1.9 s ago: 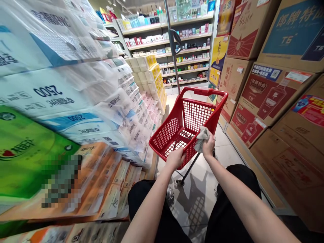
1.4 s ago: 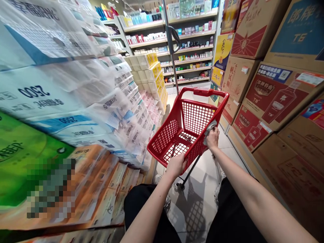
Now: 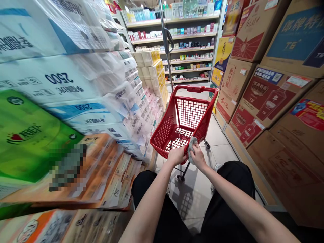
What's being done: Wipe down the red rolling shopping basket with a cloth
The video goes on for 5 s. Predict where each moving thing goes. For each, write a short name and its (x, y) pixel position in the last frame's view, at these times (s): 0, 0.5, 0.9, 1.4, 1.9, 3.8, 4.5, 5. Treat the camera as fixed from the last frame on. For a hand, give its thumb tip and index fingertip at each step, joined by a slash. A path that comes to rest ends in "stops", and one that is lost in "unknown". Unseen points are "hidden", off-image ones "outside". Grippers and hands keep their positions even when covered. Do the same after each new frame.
grey cleaning cloth: (192, 146) (192, 144) (187, 151) (193, 154) (192, 155) hidden (206, 112) (205, 104)
left hand: (186, 156)/(185, 149) (184, 157)/(184, 143) (181, 156)/(181, 141) (182, 157)/(182, 142) (182, 157)/(182, 142) (188, 156)/(186, 152) (194, 154)/(192, 149) (194, 148)/(193, 145)

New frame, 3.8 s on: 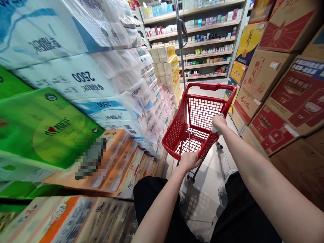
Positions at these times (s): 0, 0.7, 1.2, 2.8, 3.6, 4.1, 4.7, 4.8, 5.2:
red rolling shopping basket: (197, 124) (199, 123) (198, 117) (201, 121) (199, 118) (195, 117) (193, 120) stops
grey cleaning cloth: hidden (224, 111) (224, 102) (224, 126) (217, 157) (204, 147) (210, 149) (210, 149) (200, 154)
left hand: (202, 160)/(199, 154) (209, 158)/(207, 152) (209, 151)/(207, 148) (206, 156)/(202, 153) (200, 152)/(197, 150) (199, 151)/(197, 150) (197, 155)/(194, 154) stops

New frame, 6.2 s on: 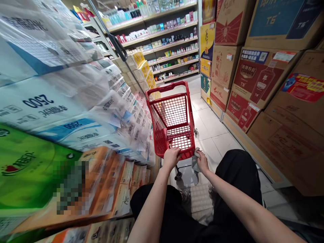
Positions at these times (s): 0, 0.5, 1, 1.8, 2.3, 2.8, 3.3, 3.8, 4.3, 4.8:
grey cleaning cloth: (196, 161) (198, 152) (191, 153) (181, 157) (190, 154) (185, 152) (191, 152) (189, 150) (188, 154) (188, 153)
left hand: (181, 154)/(179, 154) (181, 154)/(179, 154) (172, 157)/(171, 154) (173, 156)/(173, 156) (175, 158)/(175, 156) (174, 158)/(174, 156) (173, 157)/(173, 155) stops
right hand: (198, 157)/(196, 152) (200, 144)/(198, 140) (190, 148)/(192, 147) (182, 151)/(183, 151) (191, 151)/(187, 148) (186, 151)/(185, 149) (195, 150)/(188, 147) (192, 147)/(190, 146) (191, 151)/(186, 147) (189, 151)/(187, 147)

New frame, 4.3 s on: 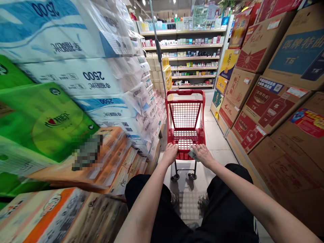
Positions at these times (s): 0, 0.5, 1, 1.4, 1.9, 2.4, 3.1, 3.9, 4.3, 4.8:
grey cleaning cloth: (193, 153) (193, 153) (192, 154) (191, 154) (190, 153) (191, 153) (195, 150) (199, 159) (197, 158) (194, 155)
left hand: (177, 152)/(178, 150) (177, 152)/(180, 151) (157, 153)/(158, 149) (82, 165)/(83, 159) (93, 163)/(93, 157) (177, 158)/(177, 149) (179, 151)/(180, 151) (187, 151)/(189, 150) (186, 151)/(189, 148) (189, 152)/(189, 148)
right hand: (196, 152)/(193, 147) (194, 151)/(194, 147) (193, 154)/(193, 149) (193, 156)/(192, 150) (192, 156)/(191, 150) (193, 154)/(191, 148) (198, 149)/(194, 146) (199, 159)/(198, 154) (196, 158)/(193, 156) (196, 153)/(195, 150)

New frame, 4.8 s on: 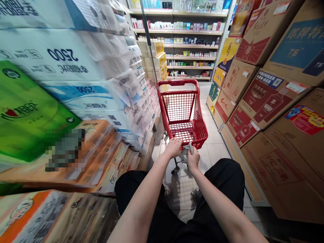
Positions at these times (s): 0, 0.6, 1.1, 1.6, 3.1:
grey cleaning cloth: (187, 152) (181, 154) (184, 154) (192, 152) (189, 161)
right hand: (190, 150)/(189, 146) (186, 156)/(186, 146) (187, 155)/(184, 146) (196, 152)/(198, 148) (194, 164)/(190, 157)

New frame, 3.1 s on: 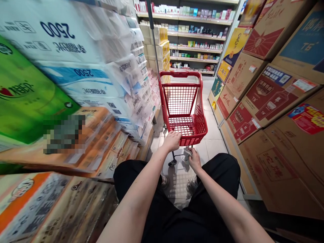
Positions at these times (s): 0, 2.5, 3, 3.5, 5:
grey cleaning cloth: (187, 153) (184, 154) (185, 156) hidden (199, 146)
left hand: (178, 142)/(181, 138) (182, 145)/(187, 140) (182, 144)/(189, 140) (180, 143)/(187, 139) (177, 141)/(182, 138)
right hand: (192, 157)/(189, 150) (186, 148)/(185, 150) (187, 145)/(185, 147) unknown

